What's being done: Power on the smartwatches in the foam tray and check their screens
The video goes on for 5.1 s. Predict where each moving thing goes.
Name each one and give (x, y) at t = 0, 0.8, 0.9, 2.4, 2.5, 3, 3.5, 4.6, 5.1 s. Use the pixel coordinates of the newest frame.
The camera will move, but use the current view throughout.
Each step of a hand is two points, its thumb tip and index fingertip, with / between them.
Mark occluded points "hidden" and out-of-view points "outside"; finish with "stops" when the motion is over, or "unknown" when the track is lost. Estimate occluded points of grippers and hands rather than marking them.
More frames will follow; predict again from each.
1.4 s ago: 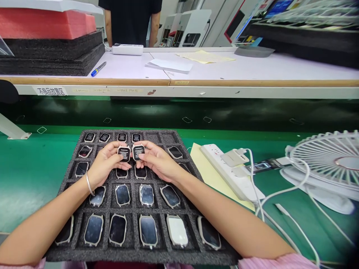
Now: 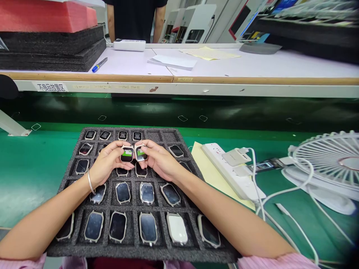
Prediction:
silver-cased smartwatch: (127, 154) (126, 153) (126, 153) (124, 146) (124, 145) (129, 128) stops
silver-cased smartwatch: (141, 153) (139, 153) (139, 153) (245, 201) (207, 151) (151, 131) stops
right hand: (139, 147)/(136, 146) (137, 155)/(135, 146) (137, 154)/(135, 146) (251, 229)/(218, 174) (208, 172)/(195, 128) (155, 123)/(147, 124) (151, 141)/(148, 123) stops

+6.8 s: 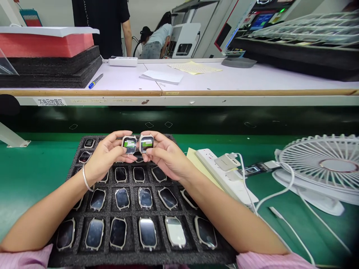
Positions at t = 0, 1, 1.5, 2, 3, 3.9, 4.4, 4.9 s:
silver-cased smartwatch: (130, 145) (124, 165) (123, 164) (124, 165) (124, 167) (108, 161) (106, 161) (148, 142)
silver-cased smartwatch: (146, 143) (138, 163) (138, 164) (138, 165) (139, 166) (182, 174) (172, 153) (168, 145)
left hand: (129, 150)/(130, 135) (128, 174)/(125, 155) (130, 175)/(125, 155) (130, 174)/(125, 155) (129, 168)/(126, 158) (110, 165)/(113, 148) (93, 164)/(103, 146) (151, 150)/(150, 137)
right hand: (146, 152)/(142, 135) (141, 173)/(135, 156) (138, 174)/(134, 156) (141, 175)/(135, 157) (138, 170)/(135, 158) (199, 162)/(175, 155) unknown

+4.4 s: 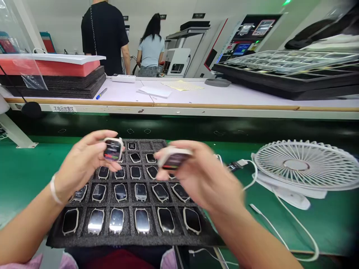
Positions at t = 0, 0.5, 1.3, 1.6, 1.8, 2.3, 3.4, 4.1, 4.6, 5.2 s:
silver-cased smartwatch: (113, 149) (145, 144) stops
silver-cased smartwatch: (89, 157) (89, 157) (89, 157) (89, 157) (89, 158) (116, 152) (120, 158) stops
silver-cased smartwatch: (106, 156) (106, 156) (106, 156) (106, 156) (103, 158) (129, 155) (132, 158) stops
left hand: (105, 148)/(111, 139) (147, 151)/(146, 140) (106, 144)/(104, 141) (92, 159)/(87, 159) (94, 158)/(89, 156) (123, 152)/(119, 150) (126, 161)/(124, 154) stops

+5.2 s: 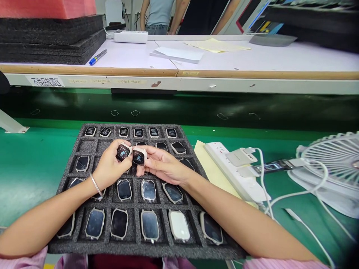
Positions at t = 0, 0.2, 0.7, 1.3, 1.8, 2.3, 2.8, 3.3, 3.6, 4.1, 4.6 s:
silver-cased smartwatch: (123, 152) (123, 152) (123, 152) (123, 153) (124, 152) (123, 152) (128, 150) (130, 152) (130, 152) stops
silver-cased smartwatch: (139, 156) (139, 157) (140, 156) (140, 157) (140, 158) (139, 156) (146, 151) stops
left hand: (131, 156)/(130, 146) (131, 156)/(130, 147) (131, 156)/(130, 148) (131, 156)/(130, 147) (132, 156)/(130, 147) (132, 155)/(128, 146) (129, 145)/(129, 138) (133, 154)/(131, 144) stops
right hand: (144, 161)/(132, 151) (144, 162)/(132, 151) (145, 162)/(133, 151) (146, 162)/(133, 150) (145, 163)/(133, 151) (145, 161)/(133, 150) (147, 148)/(140, 142) (145, 157)/(139, 145) (145, 155)/(140, 145) (144, 158)/(139, 145) (144, 153)/(141, 146)

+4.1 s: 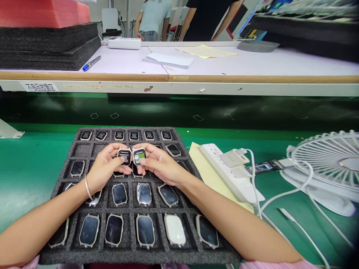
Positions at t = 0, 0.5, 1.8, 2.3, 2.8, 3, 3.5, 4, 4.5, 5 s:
silver-cased smartwatch: (125, 157) (126, 158) (126, 158) (124, 154) (117, 164) hidden (119, 133) (122, 134) (121, 132) (119, 133)
silver-cased smartwatch: (140, 156) (141, 156) (140, 157) (140, 151) hidden hidden (144, 134) stops
left hand: (128, 157)/(126, 149) (129, 156)/(127, 149) (130, 159)/(127, 151) (134, 171)/(133, 145) unknown
right hand: (138, 161)/(134, 149) (138, 157)/(135, 150) (138, 159)/(134, 150) (140, 158)/(135, 142) unknown

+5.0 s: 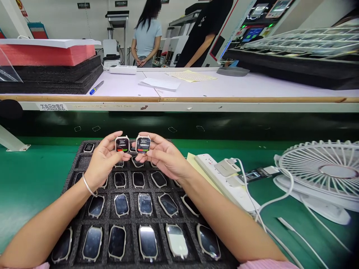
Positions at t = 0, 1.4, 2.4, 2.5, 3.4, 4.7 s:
silver-cased smartwatch: (122, 145) (124, 146) (128, 150) (129, 151) (125, 142) outside
silver-cased smartwatch: (143, 144) (143, 145) (145, 147) (146, 148) (141, 141) outside
left hand: (128, 152)/(122, 133) (128, 155)/(124, 134) (129, 153)/(129, 139) (130, 153)/(130, 140) (124, 146)/(125, 130) unknown
right hand: (145, 154)/(140, 135) (145, 154)/(140, 135) (143, 152)/(141, 140) (142, 151)/(141, 141) (146, 133)/(137, 130) unknown

